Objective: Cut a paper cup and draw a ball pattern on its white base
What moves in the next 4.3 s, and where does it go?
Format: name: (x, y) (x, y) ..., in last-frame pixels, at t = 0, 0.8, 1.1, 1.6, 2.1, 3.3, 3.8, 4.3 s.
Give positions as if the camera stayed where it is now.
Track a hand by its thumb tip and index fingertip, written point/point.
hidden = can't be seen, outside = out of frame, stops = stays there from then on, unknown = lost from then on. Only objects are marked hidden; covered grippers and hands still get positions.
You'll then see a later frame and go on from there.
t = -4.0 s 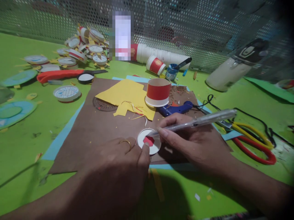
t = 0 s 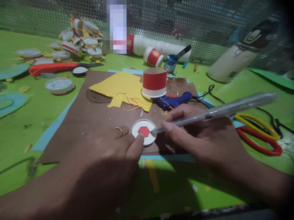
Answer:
clear ballpoint pen: (214, 113) (214, 120) (227, 117) (210, 130) (215, 152) (196, 184) (196, 182) (202, 178)
left hand: (127, 155)/(140, 150) (126, 160)/(139, 150) (126, 154)/(133, 152) (125, 133)/(141, 137) (131, 130)/(140, 135) (129, 140)/(138, 141) (129, 140)/(140, 138) (128, 139)/(140, 139)
right hand: (164, 128)/(166, 135) (163, 132)/(165, 140) (168, 126)/(170, 133) (160, 135)/(158, 144) (157, 142)/(150, 142) (152, 145)/(143, 148) (152, 143)/(143, 150) (152, 144)/(149, 151)

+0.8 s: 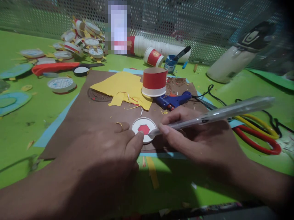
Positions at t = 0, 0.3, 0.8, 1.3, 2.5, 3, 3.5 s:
clear ballpoint pen: (211, 117) (224, 113) (208, 126) (212, 146) (194, 177) (194, 175) (200, 171)
left hand: (126, 157)/(139, 147) (126, 151)/(133, 150) (125, 130)/(141, 135) (131, 128)/(140, 133) (129, 138)/(138, 138) stops
right hand: (163, 129)/(164, 137) (168, 123)/(169, 130) (159, 132)/(157, 140) (157, 138)/(149, 139) (152, 141)/(143, 144) (152, 140)/(142, 146) (152, 141)/(149, 147)

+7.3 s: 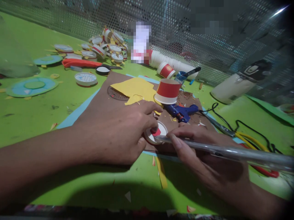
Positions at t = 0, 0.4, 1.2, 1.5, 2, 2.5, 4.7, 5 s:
clear ballpoint pen: (224, 152) (226, 150) (233, 136) (239, 127) (204, 135) (216, 126) hidden (175, 146)
round white paper cup base: (156, 133) (156, 133) (156, 132) (157, 132) (157, 132) (159, 115) (144, 101) (145, 101)
small red paper hexagon: (157, 133) (156, 132) (156, 132) (156, 131) (156, 131) hidden hidden (157, 125)
left hand: (146, 137)/(152, 136) (141, 132)/(150, 134) (142, 135)/(153, 136) (150, 131)/(156, 123) (153, 142)/(164, 111) (157, 130)/(185, 110) (144, 114)/(146, 73) (147, 111)/(145, 74)
right hand: (172, 142)/(169, 142) (173, 138)/(171, 141) (192, 125)/(187, 131) (190, 111)/(182, 111) (180, 123)/(172, 114) (191, 111)/(184, 104) unknown

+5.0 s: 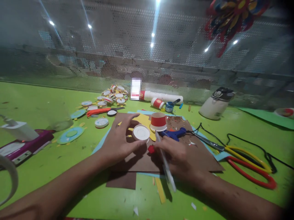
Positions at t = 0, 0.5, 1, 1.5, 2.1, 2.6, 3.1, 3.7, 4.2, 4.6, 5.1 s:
clear ballpoint pen: (166, 164) (187, 204) (185, 214) (181, 197) (185, 187) (185, 193) (184, 191) (188, 134) (185, 141) (185, 144) (182, 147)
round white paper cup base: (141, 133) (143, 147) (144, 147) (144, 147) (144, 149) (143, 147) (146, 145) (153, 154) stops
small red paper hexagon: (151, 149) (169, 183) (168, 189) hidden hidden hidden hidden hidden hidden hidden hidden
left hand: (143, 140)/(139, 116) (149, 156)/(148, 132) (147, 155)/(149, 131) (146, 155)/(150, 132) (147, 155)/(148, 134) (146, 154)/(147, 133) (150, 152)/(148, 134) (148, 164)/(157, 144) (153, 164)/(155, 141) (155, 163)/(156, 139) (150, 163)/(157, 138)
right hand: (155, 153)/(153, 153) (178, 197)/(172, 191) (178, 206)/(167, 198) (172, 186)/(164, 183) (170, 173)/(169, 171) (174, 178)/(167, 177) (175, 177)/(170, 178) (178, 127)/(171, 140) (168, 141)/(167, 145) (165, 148)/(166, 152) (162, 150)/(164, 153)

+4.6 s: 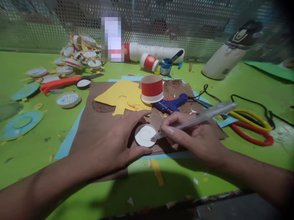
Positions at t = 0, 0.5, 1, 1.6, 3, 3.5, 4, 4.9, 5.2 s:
clear ballpoint pen: (194, 122) (188, 124) stops
left hand: (150, 146)/(149, 116) (144, 145)/(150, 114) (142, 145)/(148, 113) (143, 145)/(149, 113) (144, 145)/(149, 115) (144, 145)/(148, 116) (144, 145)/(150, 116) (145, 147)/(154, 117) (143, 148)/(154, 117)
right hand: (162, 128)/(165, 134) (159, 131)/(162, 135) (158, 131)/(163, 135) (158, 132)/(162, 136) (159, 133)/(162, 135) (160, 132)/(162, 135) (159, 134)/(162, 138) stops

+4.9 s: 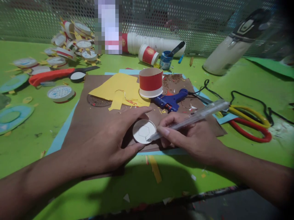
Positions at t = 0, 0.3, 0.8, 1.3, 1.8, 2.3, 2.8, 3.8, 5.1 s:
clear ballpoint pen: (188, 122) (188, 122) (188, 122) (187, 122) (189, 113) (190, 117) (187, 118) stops
left hand: (142, 143)/(153, 112) (141, 144)/(152, 113) (140, 144)/(153, 112) (141, 144)/(153, 113) (139, 144)/(151, 114) (143, 140)/(146, 110) (145, 145)/(150, 111) (143, 140)/(147, 110) (141, 139)/(147, 111)
right hand: (157, 130)/(161, 134) (158, 132)/(162, 136) (158, 130)/(163, 134) (158, 133)/(162, 136) (162, 116)/(166, 124) (161, 119)/(166, 126) (159, 124)/(163, 127) (159, 123)/(162, 129) (160, 125)/(163, 130)

